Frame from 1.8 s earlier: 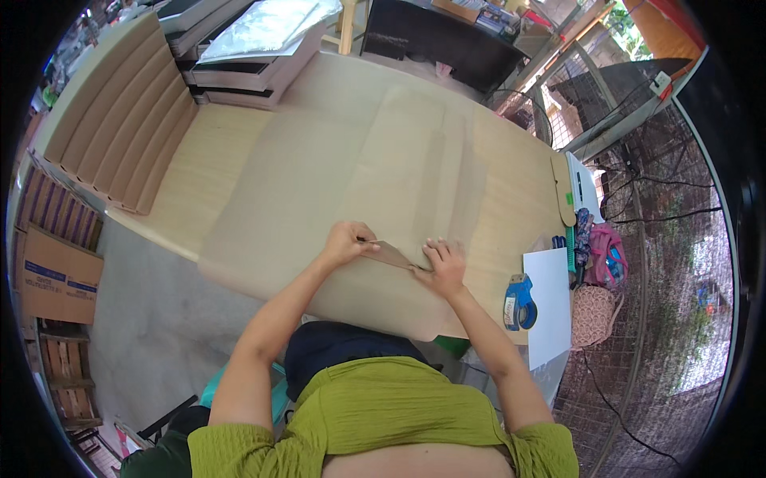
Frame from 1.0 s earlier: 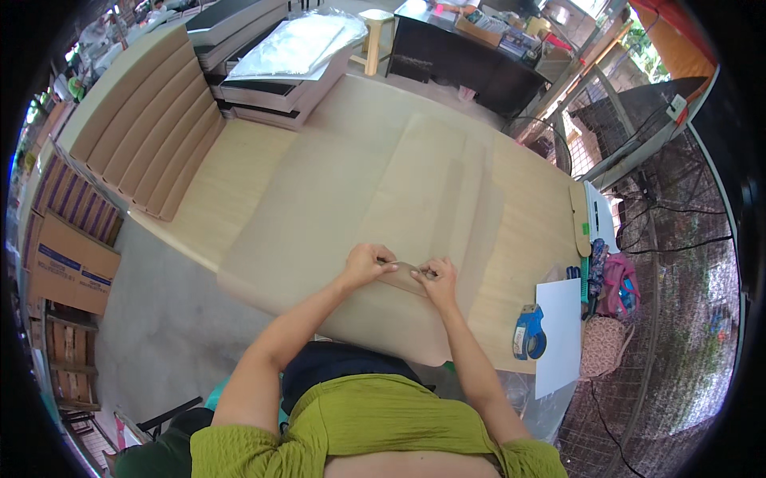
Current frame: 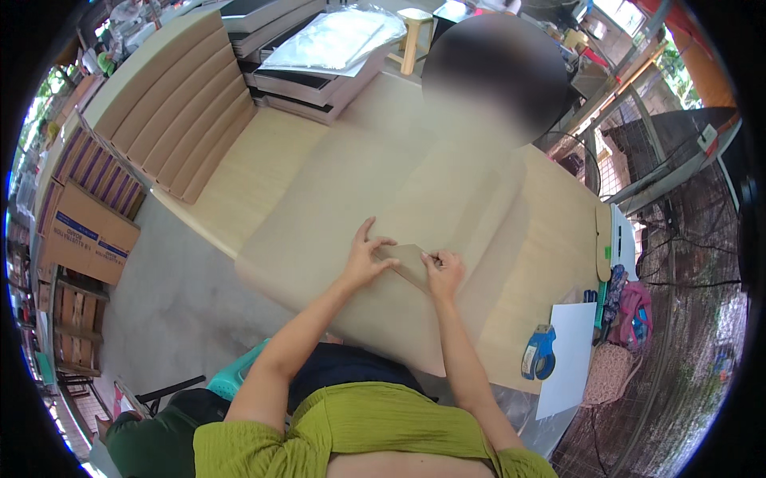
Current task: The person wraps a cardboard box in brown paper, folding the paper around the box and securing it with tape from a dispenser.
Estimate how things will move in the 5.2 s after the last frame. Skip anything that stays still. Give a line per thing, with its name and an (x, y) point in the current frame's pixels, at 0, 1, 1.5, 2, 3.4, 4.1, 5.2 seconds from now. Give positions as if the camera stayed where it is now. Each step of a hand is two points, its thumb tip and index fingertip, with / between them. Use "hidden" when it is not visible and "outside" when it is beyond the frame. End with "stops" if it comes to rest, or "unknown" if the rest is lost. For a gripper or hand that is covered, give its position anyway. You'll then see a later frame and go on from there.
blue tape dispenser: (539, 354) (539, 354) (542, 356) (436, 231) (432, 255) (396, 217) (503, 304)
left hand: (400, 261)/(394, 244) (392, 231)/(356, 207) (386, 221)/(345, 211) (380, 221)/(352, 213) (383, 219)/(356, 198) (371, 218)/(358, 201) (432, 258)/(444, 235)
right hand: (424, 257)/(432, 259) (484, 228)/(493, 230) (528, 364)/(556, 348) (448, 248)/(451, 208) (433, 254)/(435, 250) (395, 216)/(394, 193) (486, 329)/(501, 297)

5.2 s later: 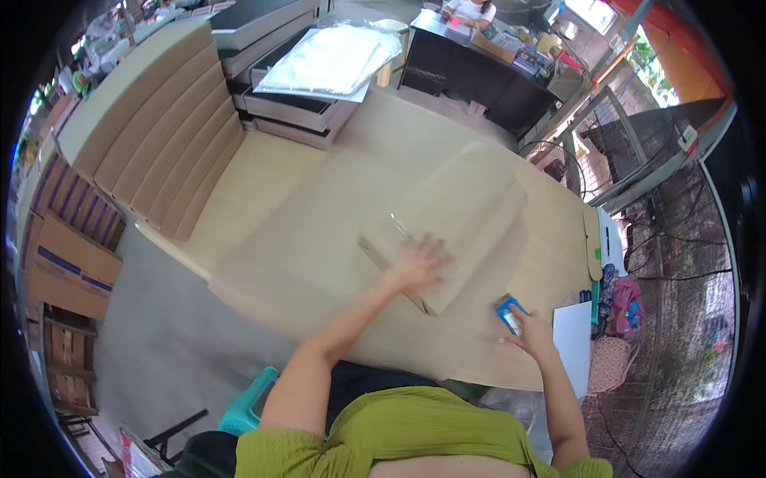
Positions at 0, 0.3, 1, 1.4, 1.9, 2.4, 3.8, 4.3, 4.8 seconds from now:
flat box wrapped in brown paper: (445, 225) (450, 226) (454, 251) (456, 256) (443, 261) (454, 263) (467, 261) (460, 260) (463, 250)
blue tape dispenser: (512, 317) (532, 349) (542, 360) stops
left hand: (443, 281)/(452, 257) (402, 211)/(393, 187) (440, 323)/(450, 314) (491, 227)/(485, 211) (412, 256)/(394, 233) (433, 342)/(433, 310) (485, 343)/(470, 331) (459, 341)/(446, 329) (491, 295)/(502, 268)
right hand: (501, 342)/(511, 310) (518, 374)/(534, 353) (510, 260)/(508, 259) (455, 327)/(442, 325) (483, 257)/(495, 249) (474, 339)/(484, 323) (508, 319)/(496, 277) (482, 309)/(489, 275) (478, 305)/(495, 272)

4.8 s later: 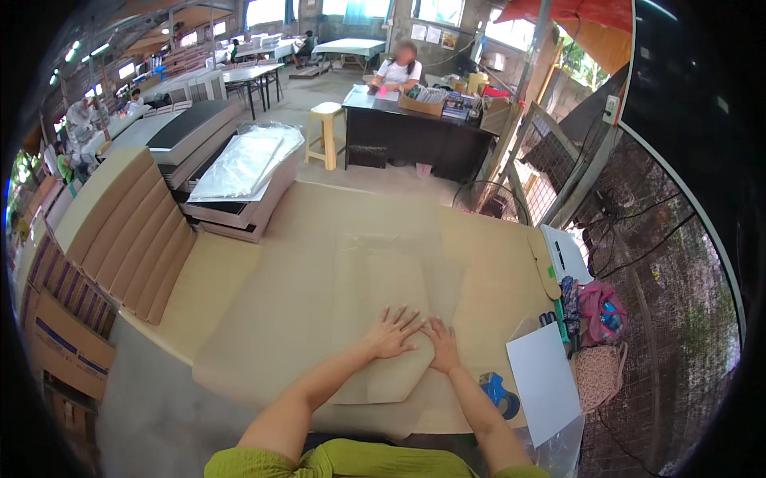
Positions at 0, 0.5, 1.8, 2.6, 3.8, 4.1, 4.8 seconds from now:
left hand: (418, 346)/(425, 318) (414, 351)/(422, 325) (405, 361)/(423, 335) (351, 364)/(377, 354) (359, 366)/(383, 347) stops
right hand: (416, 358)/(423, 324) (416, 367)/(446, 343) (360, 432)/(358, 429) (369, 386)/(388, 383) (339, 394)/(371, 375) (375, 425)/(409, 407) (370, 368)/(368, 376)

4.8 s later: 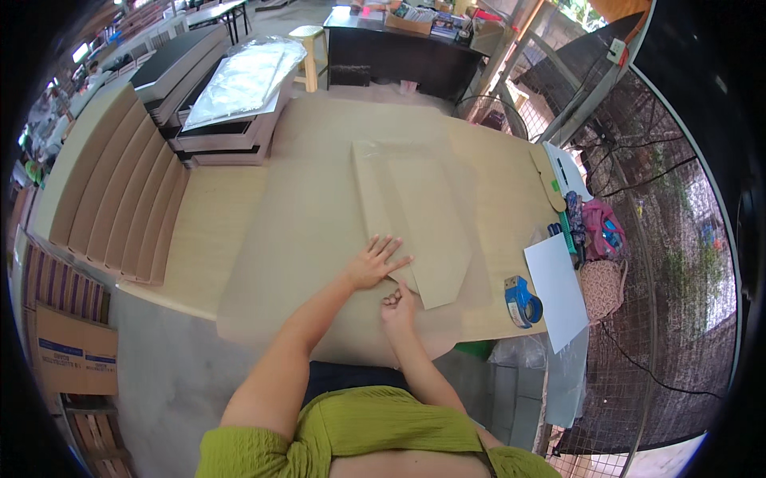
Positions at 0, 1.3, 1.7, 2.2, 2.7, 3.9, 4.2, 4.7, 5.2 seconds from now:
flat box wrapped in brown paper: (413, 217) (399, 215) (391, 210) stops
left hand: (390, 275)/(412, 257) (404, 251)/(399, 210) (390, 287)/(394, 230) (391, 281)/(395, 231) (362, 279)/(376, 235) (366, 320)/(374, 279) (369, 316)/(373, 277) (367, 310)/(372, 278) (379, 276)/(364, 280)
right hand: (402, 279)/(400, 288) (399, 225)/(401, 201) (404, 273)/(407, 231) (415, 283)/(410, 241) (408, 277)/(408, 237) (388, 279)/(390, 233) (418, 284)/(462, 254) (412, 283)/(453, 254) (411, 291)/(435, 255)

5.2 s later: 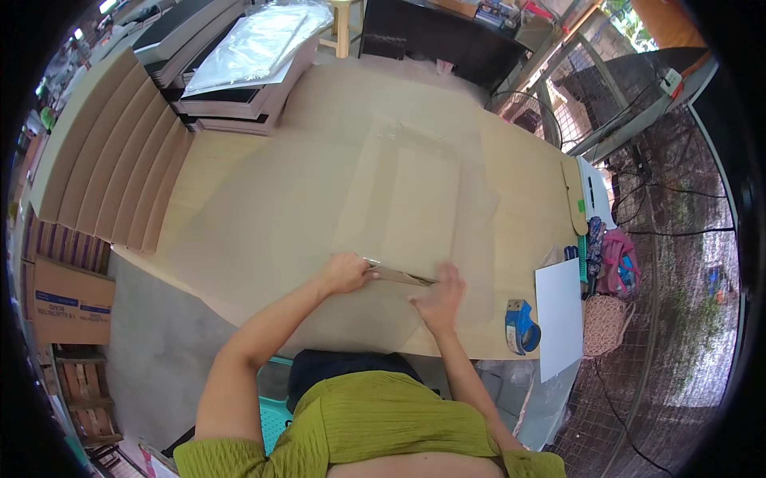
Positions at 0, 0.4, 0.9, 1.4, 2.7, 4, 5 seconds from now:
flat box wrapped in brown paper: (403, 206) (412, 199) (395, 194) (397, 199) (410, 200) (388, 196) (399, 194)
left hand: (378, 276)/(362, 276) (383, 272)/(366, 269) (339, 259)/(354, 225) (353, 256)/(361, 235) (380, 257)/(373, 255) (344, 258)/(352, 229) (373, 260)/(360, 251)
right hand: (410, 296)/(443, 263) (412, 274)/(408, 269) (419, 254)/(420, 251) (412, 264)/(415, 260) (402, 265)/(412, 246) (394, 251)/(397, 249) (392, 253)/(395, 251)

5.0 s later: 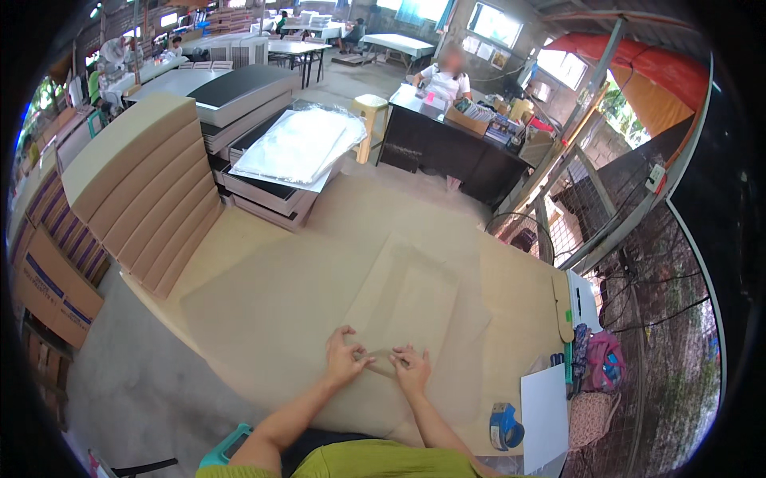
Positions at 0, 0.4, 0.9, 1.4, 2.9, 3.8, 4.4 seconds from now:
flat box wrapped in brown paper: (403, 308) (400, 315) (397, 320) (397, 338) (398, 334) (400, 336) (411, 343)
blue tape dispenser: (505, 427) (505, 427) (506, 426) (508, 425) (366, 350) (400, 385) (492, 404)
left hand: (373, 362)/(363, 353) (371, 356)/(325, 333) (364, 355)/(311, 328) (347, 347)/(311, 301) (348, 344)/(327, 330) (375, 350)/(375, 325) (380, 342)/(375, 307)
right hand: (390, 358)/(393, 357) (398, 345)/(417, 332) (445, 269)/(459, 273) (492, 409)/(519, 398) (359, 342)/(364, 329) (385, 393)/(393, 382) (480, 424)/(486, 405)

